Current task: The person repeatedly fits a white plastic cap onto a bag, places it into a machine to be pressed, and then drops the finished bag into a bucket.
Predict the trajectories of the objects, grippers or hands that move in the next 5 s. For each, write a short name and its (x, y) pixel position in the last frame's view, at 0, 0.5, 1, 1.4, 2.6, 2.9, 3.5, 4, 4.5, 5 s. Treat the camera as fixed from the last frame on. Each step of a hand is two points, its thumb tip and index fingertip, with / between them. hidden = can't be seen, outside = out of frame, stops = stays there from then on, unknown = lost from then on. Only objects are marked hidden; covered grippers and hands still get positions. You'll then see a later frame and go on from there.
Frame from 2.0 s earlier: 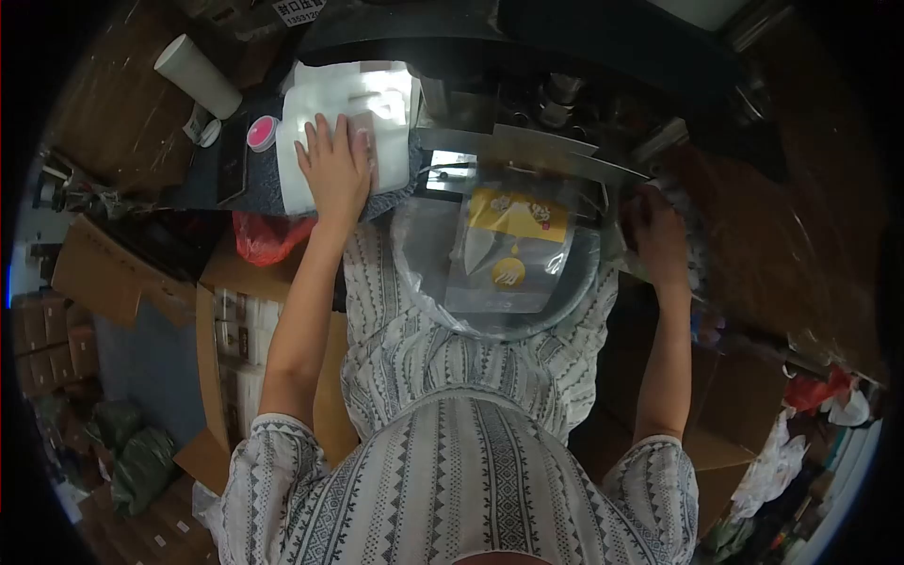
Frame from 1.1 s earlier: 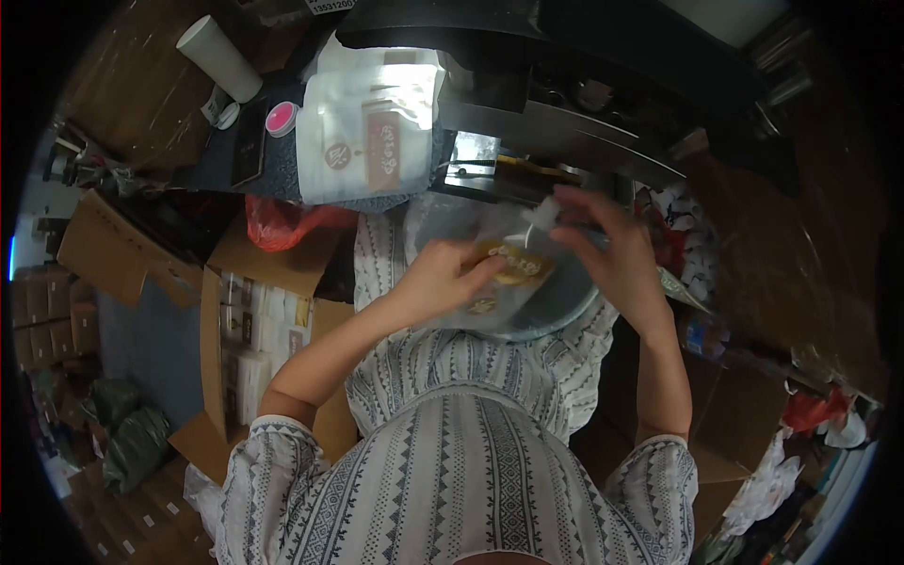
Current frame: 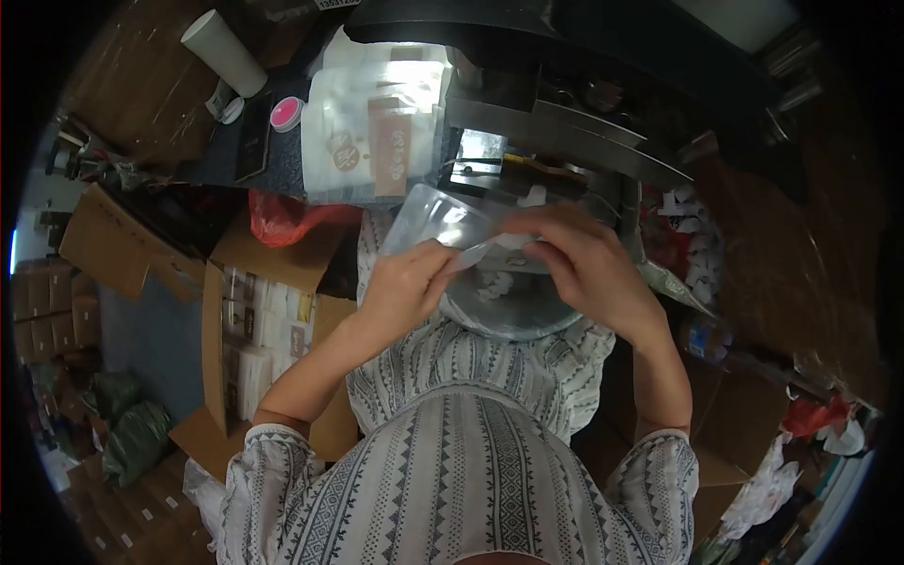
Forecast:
clear printed pouch: (452, 233) (524, 245) (527, 239) hidden hidden hidden hidden hidden hidden hidden
clear printed pouch: (370, 141) (370, 141) (378, 208) (496, 260) (520, 242) hidden hidden hidden hidden hidden
clear printed pouch: hidden hidden (368, 128) (368, 128) (423, 216) (500, 258) (525, 247) (525, 247) hidden hidden
clear printed pouch: hidden hidden hidden hidden (372, 131) (372, 131) (372, 131) (392, 218) (525, 248) (530, 243)
clear printed pouch: hidden hidden hidden hidden hidden hidden hidden (370, 128) (370, 128) (370, 173)
white plastic spout cap: hidden hidden (656, 228) (543, 229) (531, 217) hidden hidden hidden hidden hidden
white plastic spout cap: hidden hidden hidden hidden (607, 222) (539, 237) hidden hidden hidden hidden
white plastic spout cap: hidden hidden hidden hidden hidden hidden hidden (516, 208) (547, 164) hidden
left hand: (455, 268)/(458, 258) (489, 193)/(482, 190) (380, 226)/(380, 218) (491, 275)/(488, 264) (413, 233)/(417, 221) (481, 270)/(483, 263) (437, 165)/(427, 148) (385, 230)/(386, 215) (526, 219)/(525, 229) (389, 207)/(388, 181)
right hand: (528, 249)/(508, 222) (659, 212)/(666, 200) (649, 246)/(655, 229) (541, 256)/(534, 226) (620, 243)/(617, 218) (551, 256)/(536, 233) (658, 213)/(657, 193) (544, 226)/(528, 217) (607, 243)/(607, 202) (667, 238)/(665, 217)

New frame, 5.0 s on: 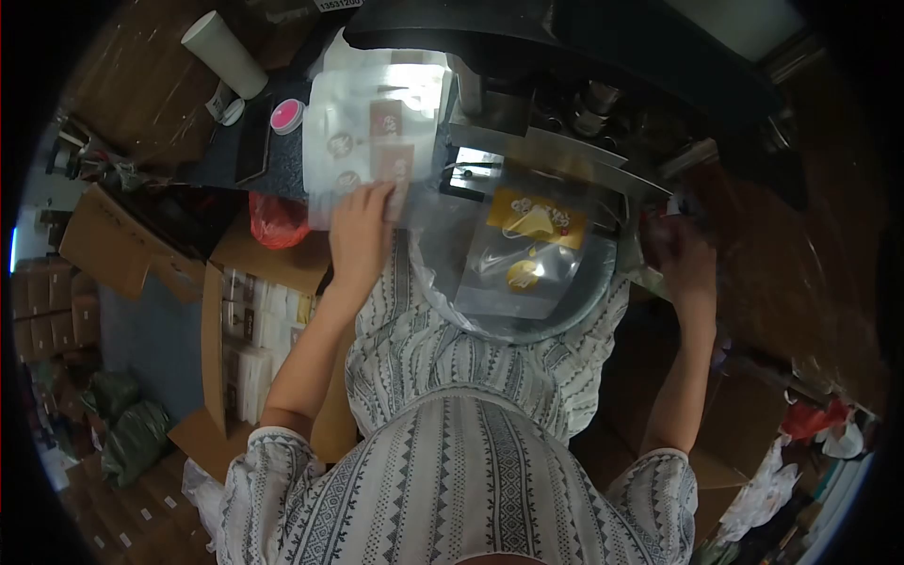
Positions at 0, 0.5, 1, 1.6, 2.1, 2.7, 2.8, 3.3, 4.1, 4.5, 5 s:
clear printed pouch: (370, 177) (484, 257) (527, 241) (527, 241) hidden hidden hidden hidden hidden hidden hidden
clear printed pouch: (370, 120) (370, 120) (370, 120) (388, 210) (466, 250) (530, 244) (530, 244) (530, 244) hidden hidden hidden
clear printed pouch: hidden hidden hidden (373, 133) (373, 133) (373, 133) (373, 139) (426, 245) (528, 253) (528, 253) hidden
clear printed pouch: hidden hidden hidden hidden hidden hidden hidden (371, 131) (382, 154) (411, 228) (526, 251)
white plastic spout cap: hidden (524, 231) (534, 206) (544, 176) hidden hidden hidden hidden hidden hidden hidden
white plastic spout cap: hidden hidden hidden (661, 235) (532, 253) (539, 216) (540, 210) (546, 181) hidden hidden hidden
white plastic spout cap: hidden hidden hidden hidden hidden hidden hidden (515, 241) (535, 201) (545, 182) hidden
white plastic spout cap: hidden hidden hidden hidden hidden hidden hidden hidden hidden (516, 227) (527, 211)
left hand: (389, 211)/(388, 184) (471, 273)/(471, 261) (440, 166)/(423, 143) (384, 227)/(384, 216) (453, 266)/(459, 254) (464, 172)/(445, 153) (421, 191)/(405, 158) (424, 256)/(431, 241) (401, 195)/(395, 168) (397, 235)/(401, 221) (526, 205)/(525, 220)
right hand: (666, 243)/(664, 222) (532, 254)/(517, 229) (665, 239)/(670, 221) (662, 246)/(676, 223) (538, 258)/(532, 228) (651, 209)/(654, 199) (652, 215)/(654, 208) (538, 245)/(528, 222) (668, 245)/(670, 230) (527, 236)/(526, 207) (627, 250)/(634, 219)

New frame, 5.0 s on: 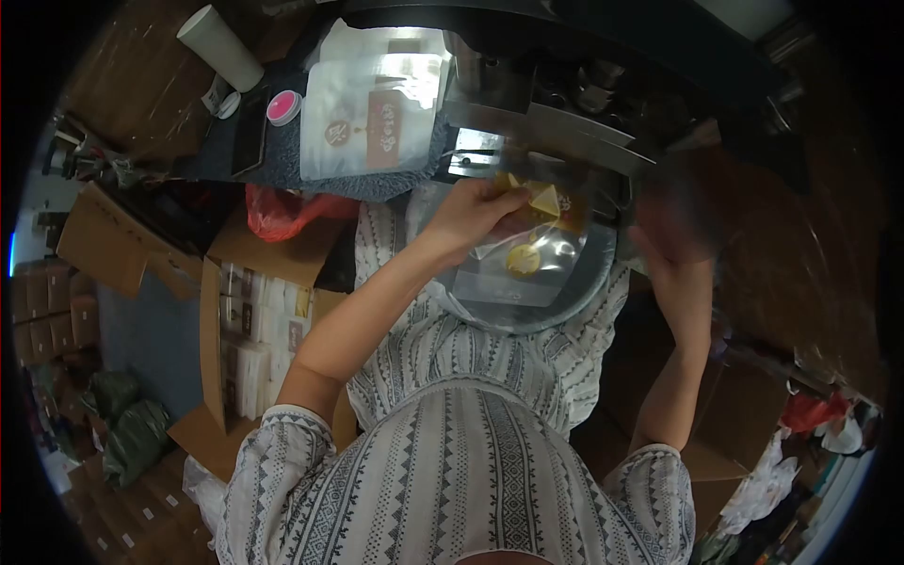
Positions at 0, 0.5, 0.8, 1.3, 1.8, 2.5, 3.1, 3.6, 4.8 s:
clear printed pouch: (367, 119) (380, 139) (392, 206) (489, 244) (528, 236) (536, 204) hidden hidden hidden
clear printed pouch: hidden hidden (370, 119) (370, 119) (370, 119) (441, 233) (503, 257) (527, 230) hidden
clear printed pouch: hidden hidden hidden hidden hidden (373, 108) (373, 108) (373, 108) (508, 254)
white plastic spout cap: (527, 196) (538, 180) (545, 170) hidden hidden hidden hidden hidden hidden
white plastic spout cap: hidden hidden (551, 211) (547, 228) (547, 203) (547, 164) hidden hidden hidden
white plastic spout cap: hidden hidden hidden hidden hidden (519, 242) (559, 240) hidden hidden
left hand: (525, 192)/(524, 207) (411, 191)/(399, 159) (392, 218)/(397, 208) (490, 251)/(487, 244) (508, 184)/(508, 186) (453, 253)/(453, 244) (505, 257)/(501, 254) (496, 184)/(483, 183) (499, 252)/(494, 245)
right hand: (628, 236)/(635, 205) (671, 229)/(673, 210) (570, 226)/(563, 195) (556, 241)/(548, 211) (679, 248)/(681, 234) (530, 247)/(524, 217) (563, 260)/(556, 225) (689, 261)/(693, 248) (553, 228)/(565, 210)

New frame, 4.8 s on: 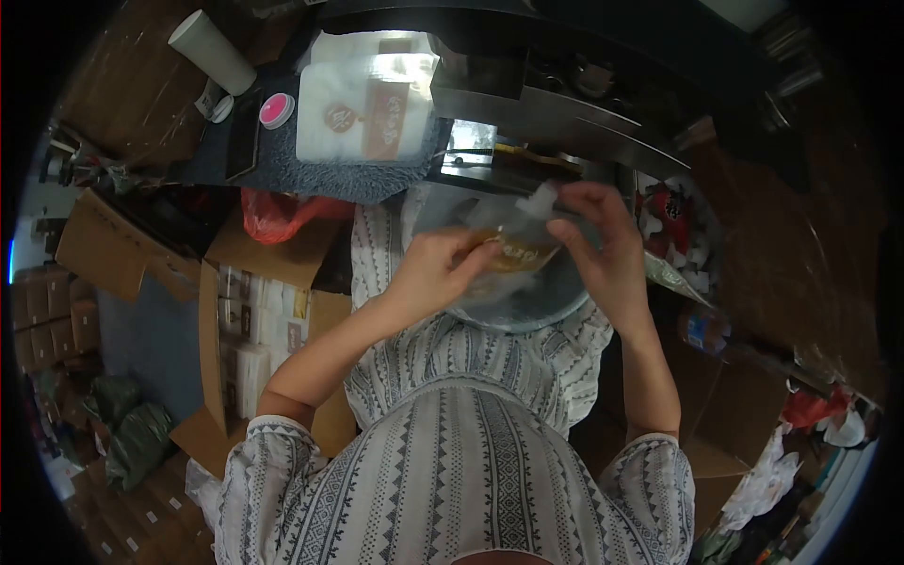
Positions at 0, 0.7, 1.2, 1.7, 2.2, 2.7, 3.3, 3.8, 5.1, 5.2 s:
clear printed pouch: (501, 254) (524, 233) hidden hidden hidden hidden hidden hidden hidden hidden
clear printed pouch: (367, 110) (364, 165) (477, 252) (516, 236) (516, 236) hidden hidden hidden hidden hidden
clear printed pouch: hidden (366, 108) (366, 108) (366, 108) (382, 208) (522, 241) (524, 216) hidden hidden hidden
clear printed pouch: hidden hidden hidden hidden (364, 107) (364, 107) (364, 171) (447, 230) hidden hidden
clear printed pouch: hidden hidden hidden hidden hidden hidden (365, 106) (365, 106) (415, 226) (446, 232)
white plastic spout cap: hidden hidden hidden hidden (542, 204) (543, 160) hidden hidden hidden hidden
white plastic spout cap: hidden hidden hidden hidden hidden hidden hidden (519, 236) (531, 187) hidden
left hand: (492, 252)/(487, 245) (380, 205)/(373, 176) (458, 256)/(463, 246) (467, 162)/(446, 141) (388, 216)/(393, 205) (516, 216)/(518, 218) (384, 206)/(374, 182) (444, 254)/(448, 241) (403, 237)/(410, 224) (437, 251)/(443, 244)
right hand: (546, 227)/(558, 209) (648, 228)/(651, 211) (532, 246)/(522, 221) (643, 194)/(645, 178) (541, 218)/(546, 191) (586, 221)/(594, 190) (662, 230)/(671, 211) (520, 250)/(516, 217) (532, 237)/(520, 209) (523, 256)/(510, 221)

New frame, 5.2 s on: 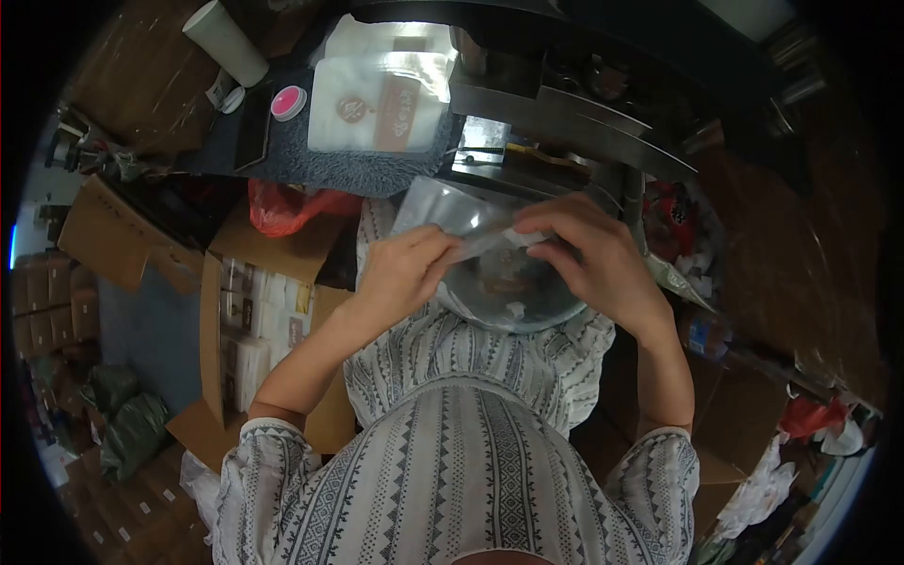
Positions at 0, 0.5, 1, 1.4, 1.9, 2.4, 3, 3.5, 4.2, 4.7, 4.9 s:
clear printed pouch: (459, 226) (526, 242) (519, 229) hidden hidden hidden hidden hidden hidden hidden hidden
clear printed pouch: (381, 103) (381, 103) (388, 197) (506, 254) (533, 227) (533, 227) hidden hidden hidden hidden hidden
clear printed pouch: hidden hidden (379, 102) (379, 102) (379, 102) (387, 143) (499, 242) (528, 225) hidden hidden hidden
clear printed pouch: hidden hidden hidden hidden hidden hidden (385, 118) (385, 118) (505, 245) (533, 226) (533, 226)
clear printed pouch: hidden hidden hidden hidden hidden hidden hidden hidden (377, 100) (377, 100) (377, 143)
white plastic spout cap: hidden hidden (554, 213) (544, 192) (546, 177) (548, 163) hidden hidden hidden hidden hidden
white plastic spout cap: hidden hidden hidden hidden hidden (685, 228) (542, 215) hidden hidden hidden hidden
left hand: (447, 246)/(453, 239) (515, 195)/(512, 208) (386, 218)/(390, 201) (498, 247)/(493, 249) (436, 152)/(406, 128) (377, 207)/(382, 191) (474, 257)/(474, 249) (458, 163)/(449, 150) (487, 256)/(486, 250) (451, 145)/(437, 129) (406, 194)/(397, 160)
right hand: (533, 253)/(522, 218) (651, 194)/(654, 175) (561, 225)/(555, 197) (554, 220)/(555, 187) (676, 221)/(687, 206) (675, 230)/(680, 214) (534, 237)/(550, 220) (654, 233)/(655, 219) (536, 233)/(531, 205) (647, 215)/(648, 193) (663, 234)/(665, 211)

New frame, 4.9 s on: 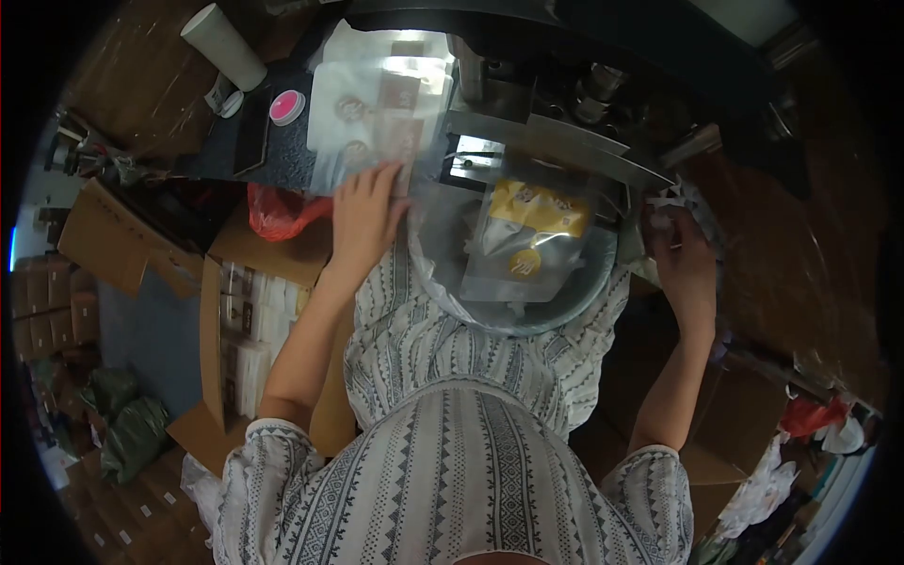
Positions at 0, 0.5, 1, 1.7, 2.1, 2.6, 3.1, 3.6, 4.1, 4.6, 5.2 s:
clear printed pouch: (376, 148) (427, 212) (528, 237) (525, 236) hidden hidden hidden hidden hidden hidden hidden
clear printed pouch: hidden (374, 106) (374, 106) (374, 106) (374, 106) (374, 106) (374, 106) (374, 106) (374, 106) (372, 118) (394, 198)
white plastic spout cap: (664, 220) (530, 214) hidden hidden hidden hidden hidden hidden hidden hidden hidden
left hand: (405, 198)/(395, 164) (422, 230)/(420, 222) (526, 193)/(527, 201) (434, 115)/(398, 76) stops
right hand: (661, 237)/(662, 214) (545, 226)/(550, 211) (612, 225)/(618, 201) (644, 243)/(639, 230) unknown

